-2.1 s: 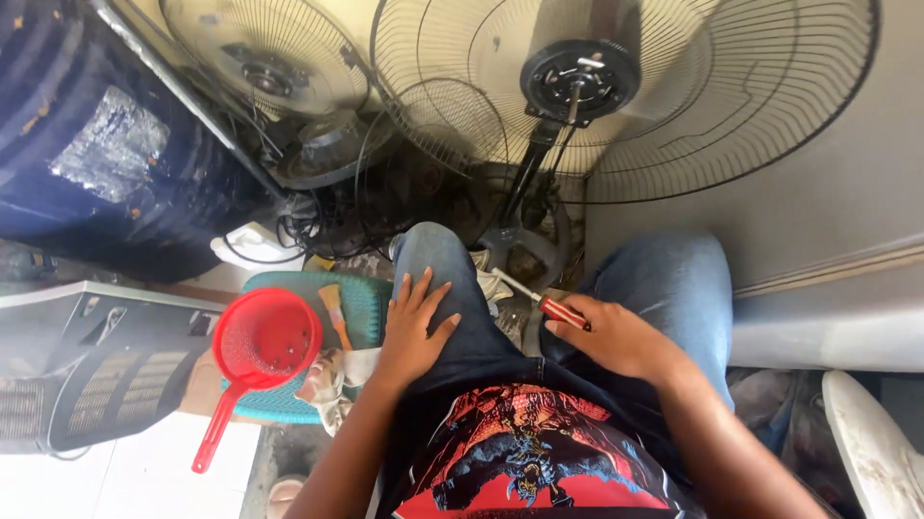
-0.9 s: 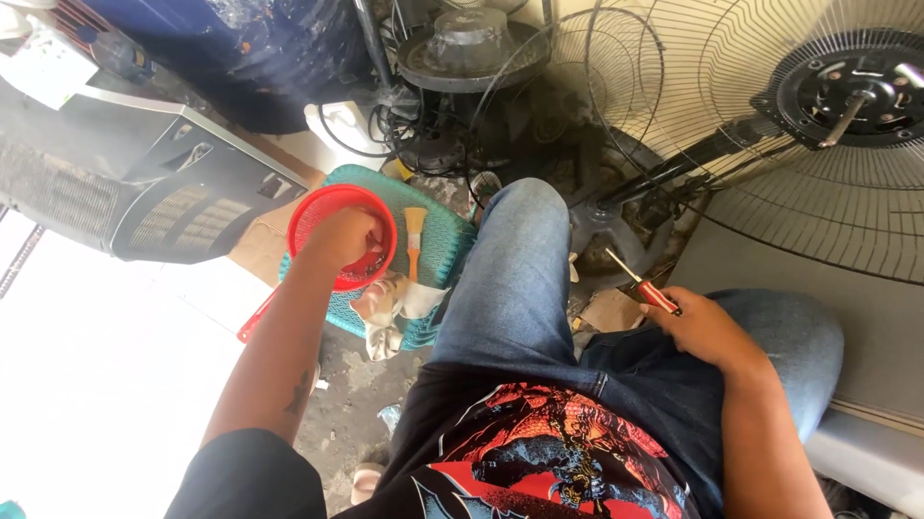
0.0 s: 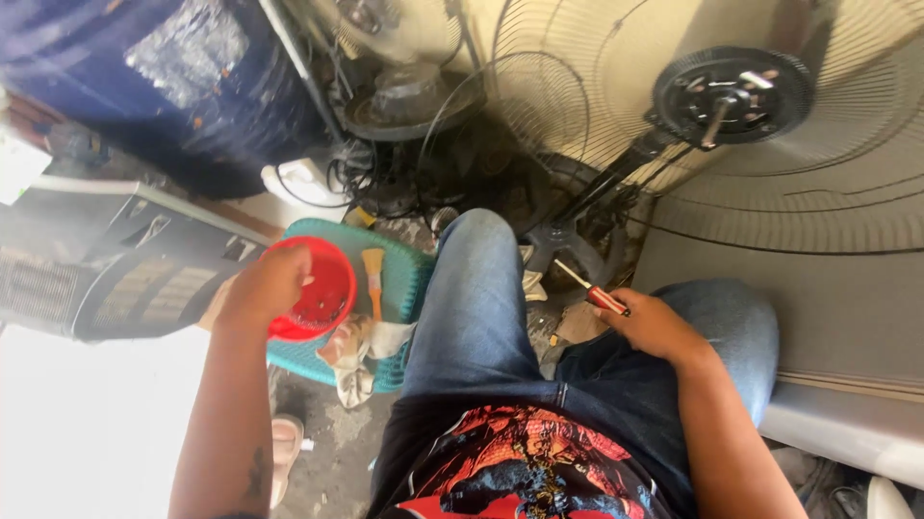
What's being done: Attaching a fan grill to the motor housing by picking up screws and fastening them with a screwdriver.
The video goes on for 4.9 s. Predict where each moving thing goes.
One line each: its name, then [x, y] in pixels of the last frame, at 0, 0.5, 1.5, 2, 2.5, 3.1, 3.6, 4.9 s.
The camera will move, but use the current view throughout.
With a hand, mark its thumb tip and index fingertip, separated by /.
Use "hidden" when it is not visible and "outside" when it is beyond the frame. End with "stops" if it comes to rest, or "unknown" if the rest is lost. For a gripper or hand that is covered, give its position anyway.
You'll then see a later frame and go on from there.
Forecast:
screwdriver with stars-and-stripes handle: [595, 293] [642, 283] [625, 275] [627, 276] [624, 278] [617, 278] stops
left hand: [296, 280]/[307, 274] [549, 224]/[546, 211] [567, 246]/[566, 234] [564, 251]/[565, 239] [565, 249]/[564, 238] [563, 245]/[561, 235] [560, 236]/[557, 223] [561, 243]/[559, 231]
right hand: [597, 313]/[602, 304] [646, 305]/[655, 277] [628, 295]/[636, 267] [628, 294]/[635, 265] [629, 295]/[634, 268] [620, 300]/[625, 274] [617, 301]/[622, 277] [621, 300]/[630, 277]

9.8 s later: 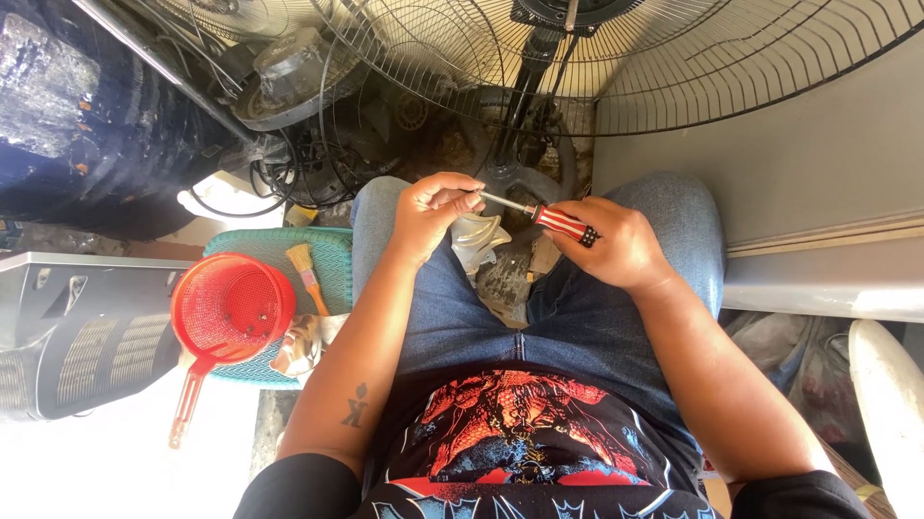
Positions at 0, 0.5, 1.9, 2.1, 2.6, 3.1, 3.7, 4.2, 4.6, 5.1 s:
screwdriver with stars-and-stripes handle: [539, 212] [539, 212] [543, 206] [562, 187] [594, 154] [603, 138] [609, 117] [604, 106] [599, 100] [598, 96]
small metal screw: [475, 192] [471, 189] [471, 179] [500, 141] [551, 92] [570, 72] [579, 44] [573, 30] [569, 27] [571, 19]
left hand: [482, 197]/[478, 183] [481, 193]/[477, 176] [442, 165]/[457, 155] [409, 146]/[389, 138] [415, 80]/[412, 65] [423, 74]/[419, 65] stops
right hand: [548, 230]/[549, 207] [548, 230]/[549, 207] [552, 225]/[554, 199] [561, 208]/[574, 181] [586, 179]/[608, 162] [597, 162]/[617, 150] [603, 144]/[619, 135] [598, 132]/[612, 122] [594, 129]/[609, 119] [592, 121]/[607, 114]

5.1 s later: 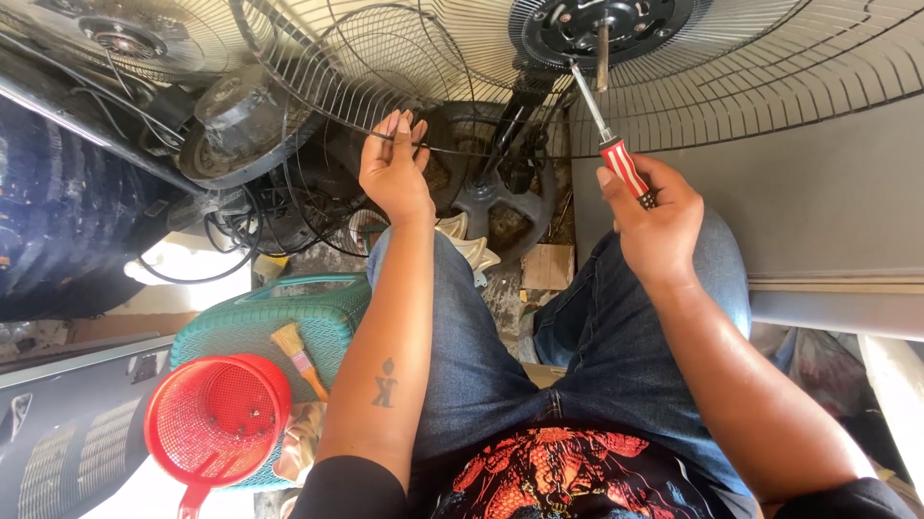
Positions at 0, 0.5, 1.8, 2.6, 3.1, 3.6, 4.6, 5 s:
screwdriver with stars-and-stripes handle: [611, 143] [600, 147] [574, 154] [579, 148] [587, 150] [590, 148] [585, 142] [576, 140]
right hand: [607, 170]/[621, 160] [607, 162]/[587, 172] [568, 164]/[540, 181] [595, 149]/[552, 158] [582, 152]/[545, 156] [584, 151]/[594, 177] [603, 140]/[560, 149] [588, 132]/[547, 145]

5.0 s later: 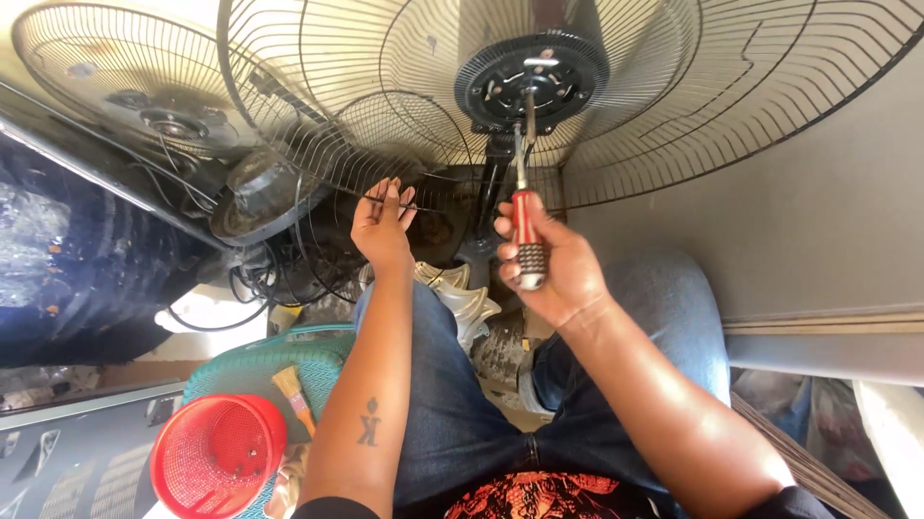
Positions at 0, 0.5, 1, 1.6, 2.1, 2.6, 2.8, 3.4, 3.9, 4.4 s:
screwdriver with stars-and-stripes handle: [524, 205] [529, 212] [529, 213] [524, 216] [520, 221] [529, 223] [523, 223] [529, 225] stops
right hand: [532, 198]/[502, 209] [540, 208]/[508, 226] [544, 211]/[503, 226] [520, 222]/[508, 235] [509, 238]/[507, 246] [524, 234]/[517, 247] [541, 223]/[489, 237] [518, 247]/[529, 241] [519, 248]/[521, 244] [547, 221]/[525, 240]

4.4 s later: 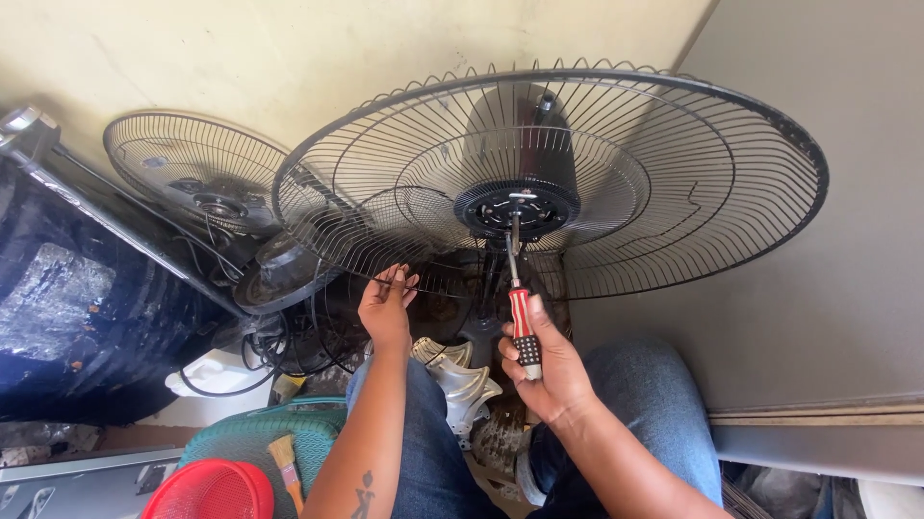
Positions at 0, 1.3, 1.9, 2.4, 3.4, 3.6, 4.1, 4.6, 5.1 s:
screwdriver with stars-and-stripes handle: [520, 303] [513, 300] [507, 289] [505, 295] [568, 338] [536, 350] [524, 383] [535, 388] [565, 428]
left hand: [401, 273]/[397, 266] [404, 272]/[400, 265] [404, 270]/[402, 262] [401, 270]/[399, 260] [386, 330]/[373, 314] [399, 420]/[392, 395] outside outside outside
right hand: [532, 300]/[514, 317] [517, 295]/[494, 315] [522, 281]/[506, 307] [520, 289]/[512, 315] [558, 353]/[562, 355] [534, 370]/[550, 384] [532, 407]/[547, 409] [540, 418]/[556, 410] [573, 441]/[580, 432]

